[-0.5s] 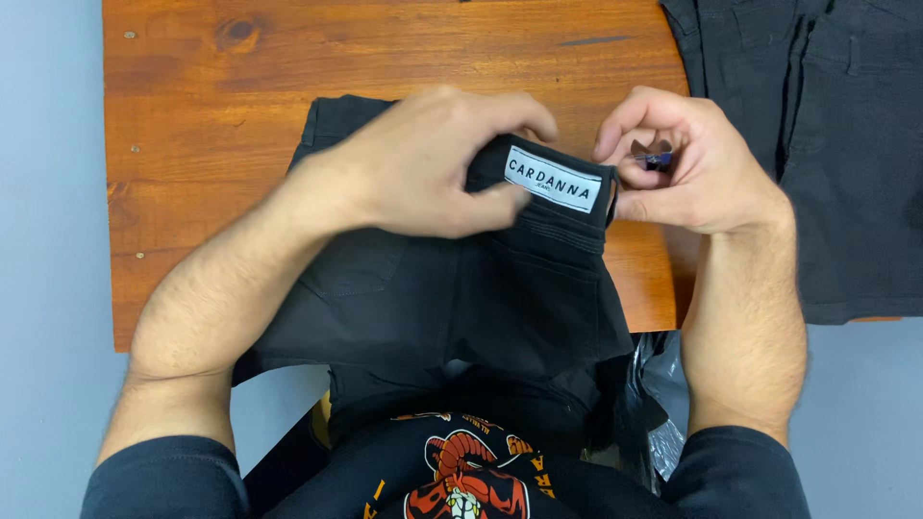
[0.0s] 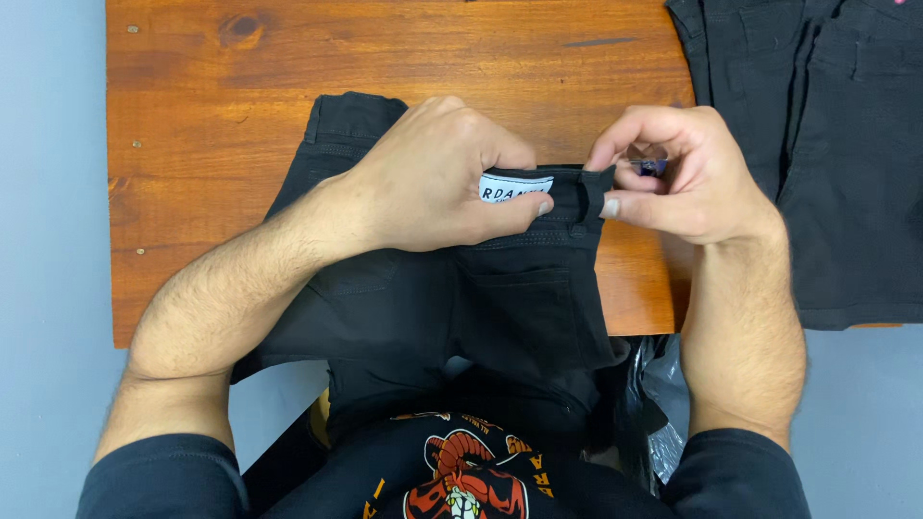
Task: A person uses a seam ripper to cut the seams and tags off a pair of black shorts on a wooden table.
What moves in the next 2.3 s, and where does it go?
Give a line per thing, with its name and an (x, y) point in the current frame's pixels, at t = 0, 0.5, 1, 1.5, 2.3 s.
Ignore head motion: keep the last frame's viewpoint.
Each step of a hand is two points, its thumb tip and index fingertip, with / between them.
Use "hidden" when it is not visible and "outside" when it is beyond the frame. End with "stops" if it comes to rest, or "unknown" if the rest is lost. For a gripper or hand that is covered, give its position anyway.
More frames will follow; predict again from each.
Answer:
black shorts with white label: (447, 267) (449, 262) (457, 244) (483, 246) (467, 264)
small dark thread snips: (649, 164) (643, 155) (689, 125) (717, 133) (583, 174)
left hand: (550, 207)/(478, 212) (534, 202)/(496, 205) (438, 141)/(449, 146) (508, 132)/(509, 133) (520, 149)/(542, 149)
right hand: (595, 212)/(596, 177) (598, 186)/(600, 164) (629, 175)/(637, 165) (665, 179)/(687, 170) (522, 169)/(542, 169)

